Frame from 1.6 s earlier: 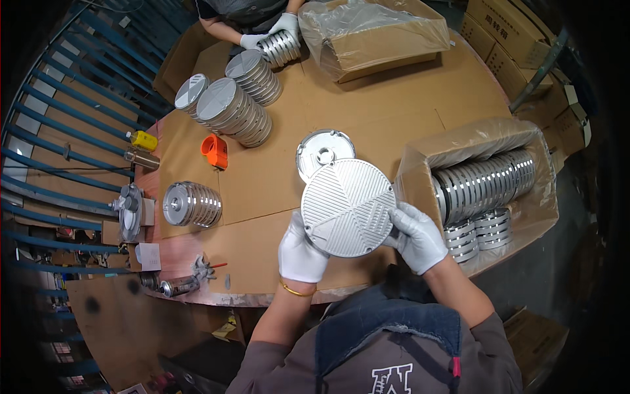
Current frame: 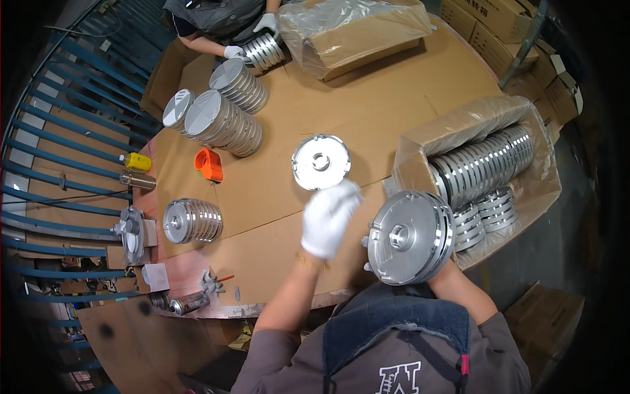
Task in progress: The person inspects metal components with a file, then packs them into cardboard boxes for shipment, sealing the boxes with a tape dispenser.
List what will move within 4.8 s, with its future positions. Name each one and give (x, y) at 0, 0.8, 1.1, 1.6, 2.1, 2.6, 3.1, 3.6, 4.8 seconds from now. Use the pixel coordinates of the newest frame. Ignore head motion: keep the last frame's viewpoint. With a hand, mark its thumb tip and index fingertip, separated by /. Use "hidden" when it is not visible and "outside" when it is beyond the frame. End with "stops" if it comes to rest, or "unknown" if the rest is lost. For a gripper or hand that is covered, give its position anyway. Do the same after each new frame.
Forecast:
round metal disc: (421, 241) (418, 239) (427, 238) (436, 248) (433, 240) (477, 243) (550, 184) (530, 194) hidden
round metal disc: (406, 237) (406, 236) (417, 235) (427, 250) (423, 240) (460, 236) (547, 177) (530, 186) hidden
round metal disc: (321, 163) (328, 191) (397, 231) (411, 251) (406, 240) (462, 227) (542, 169) (528, 180) hidden
round metal disc: hidden (314, 154) (314, 154) (317, 164) (322, 192) (486, 215) (565, 160) (549, 169) hidden
round metal disc: hidden hidden hidden hidden hidden (328, 161) (328, 161) (328, 161) (316, 179)
left hand: (356, 203)/(353, 191) (277, 208)/(296, 192) (393, 293)/(391, 278) (329, 190)/(327, 179) (272, 209)/(292, 190) (422, 270)/(418, 263) (539, 171)/(527, 143) (523, 177)/(508, 158) (311, 188)/(315, 183)
right hand: (409, 221)/(380, 224) (409, 224)/(381, 223) (390, 245)/(380, 220) (410, 252)/(399, 231) (404, 243)/(390, 226) (459, 220)/(431, 212) (560, 179)/(543, 163) (532, 195)/(536, 172) (475, 180)/(471, 163)

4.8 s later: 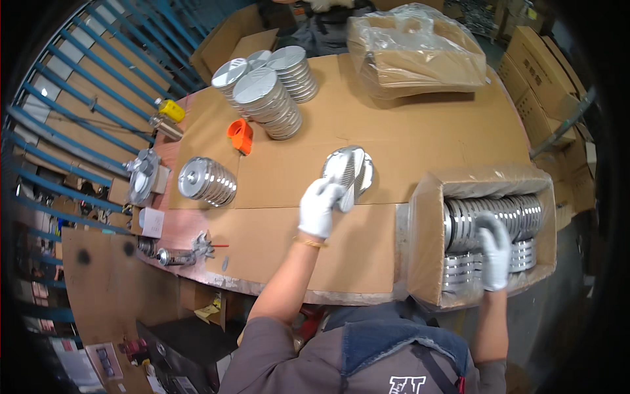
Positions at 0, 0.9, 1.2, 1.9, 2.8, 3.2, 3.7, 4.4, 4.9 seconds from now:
round metal disc: (342, 180) (376, 222) (418, 255) (399, 261) (390, 251) (428, 245) (421, 274) hidden hidden
round metal disc: (354, 170) (354, 170) (350, 169) (337, 189) (397, 242) (436, 243) (432, 278) hidden hidden
round metal disc: hidden hidden hidden hidden (356, 172) (349, 171) (342, 176) (430, 260) (484, 273)
left hand: (334, 187)/(339, 184) (338, 245)/(352, 231) (345, 194)/(348, 182) (291, 190)/(310, 180) (361, 271)/(367, 252) (343, 186)/(338, 175) (311, 170)/(321, 164) (395, 308)/(409, 298) (460, 274)/(449, 225)
right hand: (481, 231)/(483, 215) (410, 226)/(388, 214) (442, 224)/(408, 210) (456, 239)/(413, 227) (414, 266)/(402, 236) (442, 280)/(442, 241) (483, 295)/(444, 248) (479, 276)/(438, 240) (516, 272)/(483, 246)

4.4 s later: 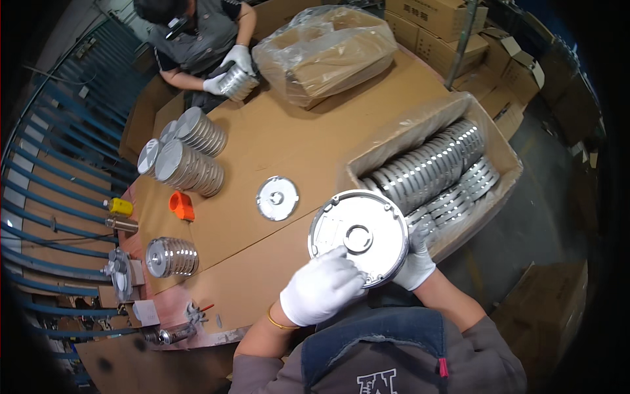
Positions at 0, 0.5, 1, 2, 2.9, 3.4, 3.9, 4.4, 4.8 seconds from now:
round metal disc: hidden hidden hidden (531, 183) (535, 217) (533, 227) (535, 233) (533, 244) (533, 244)
round metal disc: hidden hidden hidden (523, 180) (529, 211) (528, 220) (531, 225) (531, 234) (532, 232)
round metal disc: (358, 238) (433, 219) (464, 165) (515, 177) (522, 206) (522, 214) (526, 218) (527, 226) (527, 224)
left hand: (358, 293)/(362, 279) (403, 235)/(372, 197) (411, 175)/(385, 142) (390, 221)/(379, 191) (405, 195)/(401, 175) (425, 185)/(422, 162) (431, 182)/(432, 157) (447, 168)/(444, 145) (458, 158)/(458, 135)
right hand: (425, 226)/(371, 215) (469, 201)/(422, 196) (479, 163)/(463, 156) (529, 196)/(519, 179) (535, 222)/(524, 208) (533, 233)/(521, 217) (536, 236)/(524, 219) (534, 246)/(524, 229) (533, 247)/(528, 232)

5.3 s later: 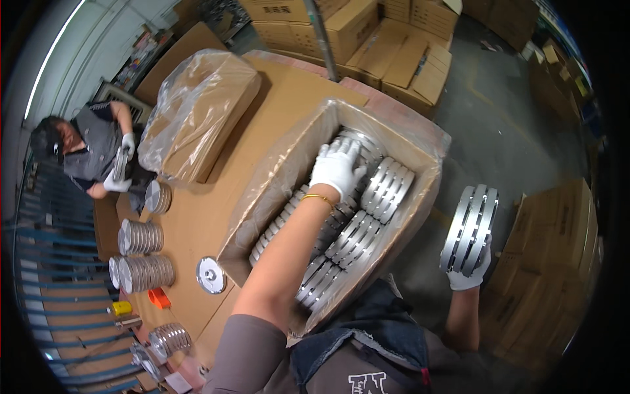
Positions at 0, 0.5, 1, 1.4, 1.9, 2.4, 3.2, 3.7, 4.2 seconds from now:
round metal disc: (457, 228) (323, 262) (268, 277) (257, 263) stops
round metal disc: (211, 275) (211, 275) (211, 275) (211, 275) (211, 275) (211, 275) (219, 281) (185, 336) hidden
small stack of metal discs: (160, 343) (160, 343) (160, 343) (160, 343) (160, 343) (160, 340) (154, 344) (179, 333) (210, 321)
left hand: (363, 168)/(357, 142) (311, 273)/(290, 228) (275, 282)/(242, 256) (238, 323)/(230, 312) (211, 343)/(207, 337) (167, 342)/(159, 347) (168, 349)/(158, 346) (196, 353)/(192, 349) (198, 375)/(180, 363)
right hand: (486, 235)/(472, 221) (349, 259)/(359, 211) (299, 249)/(292, 231) (282, 235)/(284, 212) (302, 197)/(291, 171) (221, 272)/(220, 254) (230, 272)/(228, 261) (191, 308)/(189, 313) (235, 327)/(225, 295)

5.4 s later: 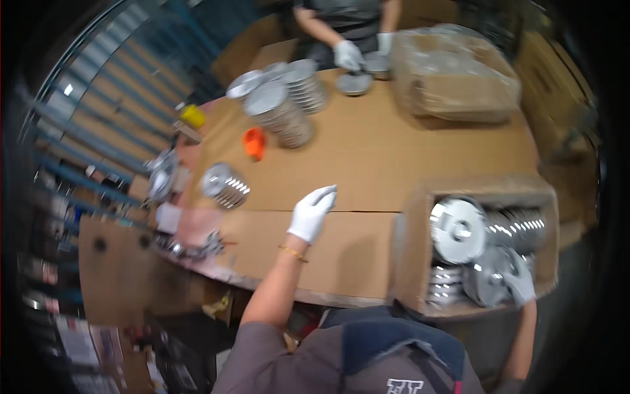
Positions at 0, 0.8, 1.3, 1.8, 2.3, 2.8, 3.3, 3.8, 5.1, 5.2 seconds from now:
small stack of metal discs: (219, 181) (223, 188) (229, 190) (387, 187) (523, 223) (504, 219) (514, 219) stops
small stack of metal discs: hidden hidden hidden (226, 195) (226, 195) (226, 195) (226, 195) (242, 201) (337, 251) (331, 261)
round metal disc: hidden hidden hidden (221, 190) (221, 190) (221, 190) (221, 190) (238, 197) (332, 249) (325, 258)
left hand: (327, 196)/(330, 189) (213, 190)/(213, 187) (224, 192)/(217, 186) (277, 186)/(281, 170) (315, 212)/(319, 205) (343, 215)/(346, 209) (241, 204)/(238, 198) (233, 200)/(227, 201) (248, 250)/(240, 243) (236, 264)/(226, 259)
right hand: (503, 275)/(509, 249) (252, 181)/(262, 177) (239, 179)/(247, 176) (403, 169)/(410, 162) (534, 221)/(536, 219) (515, 216)/(518, 216) (521, 179)/(530, 166) (260, 194)/(267, 193) (351, 241)/(360, 236) (342, 250)/(356, 243)

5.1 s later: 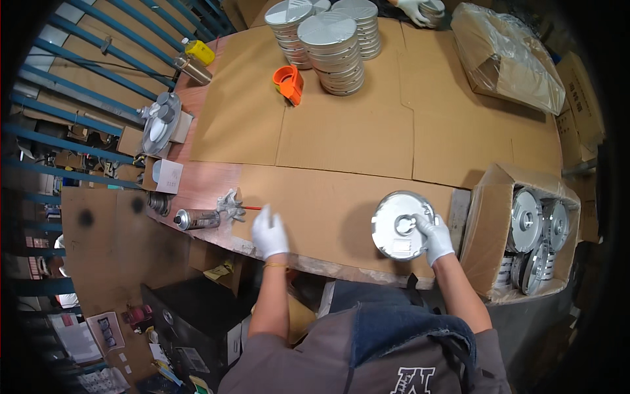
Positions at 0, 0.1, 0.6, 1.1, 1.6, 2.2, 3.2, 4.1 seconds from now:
small stack of metal discs: (403, 228) (391, 237) stops
round metal disc: (403, 226) (389, 235) (387, 235) (388, 236) (389, 234) (388, 235) (387, 233) (335, 190)
small flat gray file: (242, 242) (262, 240) (370, 223) hidden hidden hidden (304, 203) hidden
left hand: (279, 215)/(268, 207) (258, 230)/(245, 225) (352, 233)/(351, 221) (377, 225)/(378, 223) (375, 223)/(382, 219) (370, 228)/(376, 223) (361, 257)/(365, 243) (312, 197)/(314, 191)
right hand: (414, 216)/(419, 210) (400, 224)/(410, 216) (387, 233)/(410, 214) (385, 234)/(409, 213) (385, 235)/(409, 214) (385, 235)/(409, 215) (392, 227)/(408, 215) (399, 230)/(405, 222)

